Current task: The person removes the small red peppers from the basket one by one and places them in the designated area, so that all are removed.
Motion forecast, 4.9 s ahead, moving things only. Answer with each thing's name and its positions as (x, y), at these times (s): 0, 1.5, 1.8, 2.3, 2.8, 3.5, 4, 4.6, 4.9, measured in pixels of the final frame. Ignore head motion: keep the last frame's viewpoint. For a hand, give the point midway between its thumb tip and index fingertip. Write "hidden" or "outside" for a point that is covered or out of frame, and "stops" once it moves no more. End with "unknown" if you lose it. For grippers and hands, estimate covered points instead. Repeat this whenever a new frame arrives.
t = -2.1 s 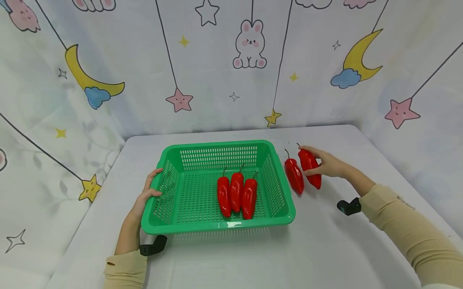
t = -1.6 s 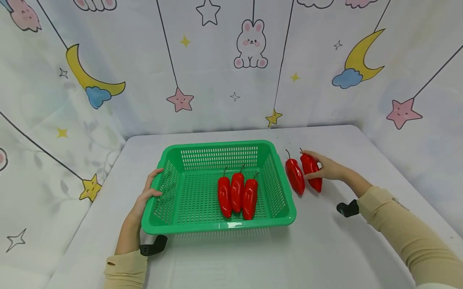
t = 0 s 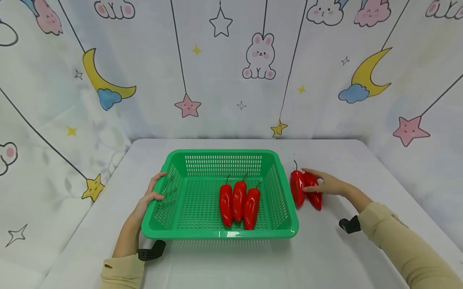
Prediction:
right hand: (307, 182) (293, 152) (284, 151) (270, 149) (255, 150) (239, 152) (229, 156) (221, 166) (219, 170)

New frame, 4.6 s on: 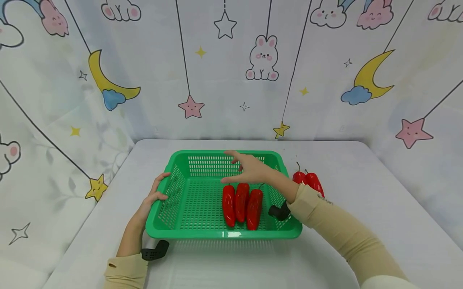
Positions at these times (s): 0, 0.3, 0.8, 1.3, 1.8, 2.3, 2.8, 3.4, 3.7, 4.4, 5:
small red pepper: (229, 206) (229, 206) (229, 206) (229, 206) (229, 206) (227, 205) (226, 206) (226, 205) (226, 204) (228, 199) (235, 182)
right hand: (225, 166) (222, 170) (220, 183) (219, 193) (219, 197) (218, 202) (218, 204) (217, 205) (217, 204) (218, 195) (225, 181)

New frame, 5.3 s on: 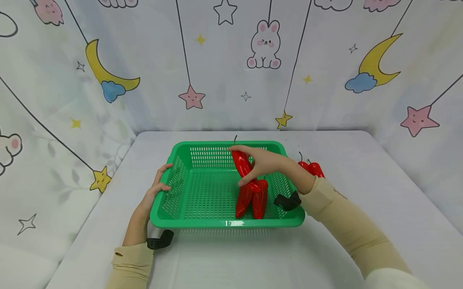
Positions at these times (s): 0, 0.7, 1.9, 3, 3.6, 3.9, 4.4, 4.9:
small red pepper: (244, 168) (264, 163) (305, 162) (336, 165) (340, 165) (337, 168) (334, 173) (333, 176)
right hand: (234, 166) (255, 158) (300, 156) (330, 159) (336, 159) (333, 163) (329, 167) (327, 170)

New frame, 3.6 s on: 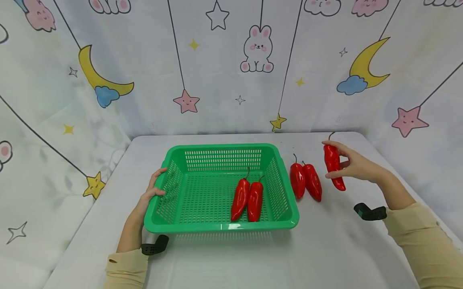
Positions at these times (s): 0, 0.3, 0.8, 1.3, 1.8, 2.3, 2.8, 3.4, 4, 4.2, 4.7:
small red pepper: (333, 165) (331, 169) (328, 174) (329, 177) (328, 180) (327, 181) (327, 181) (327, 181) (331, 183) stops
right hand: (328, 160) (326, 164) (322, 168) (320, 171) (319, 175) (319, 176) (319, 176) (322, 174) (328, 170) (327, 167) (319, 158)

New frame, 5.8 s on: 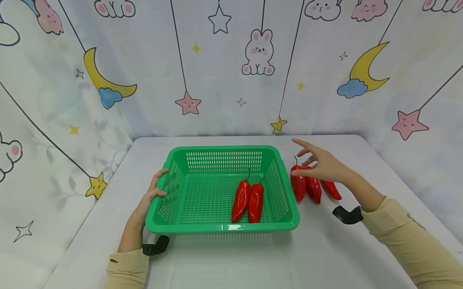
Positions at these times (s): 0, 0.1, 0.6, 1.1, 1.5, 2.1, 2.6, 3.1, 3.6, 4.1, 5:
right hand: (295, 156) (293, 156) (284, 159) (275, 160) (266, 164) (257, 174) (248, 183) (241, 187) (239, 192) (237, 192) (238, 199)

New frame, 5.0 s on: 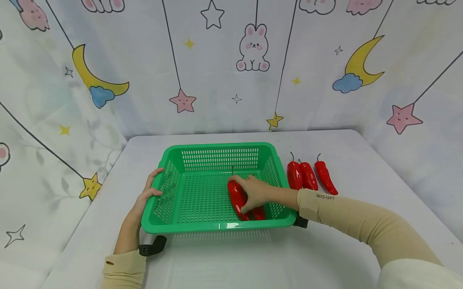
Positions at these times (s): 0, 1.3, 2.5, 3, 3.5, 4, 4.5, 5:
small red pepper: (238, 199) (239, 188) (255, 169) (264, 165) (278, 160) (296, 156) (314, 153) (331, 153)
right hand: (235, 197) (236, 181) (250, 162) (259, 154) (273, 149) (293, 144) (310, 141) (328, 143)

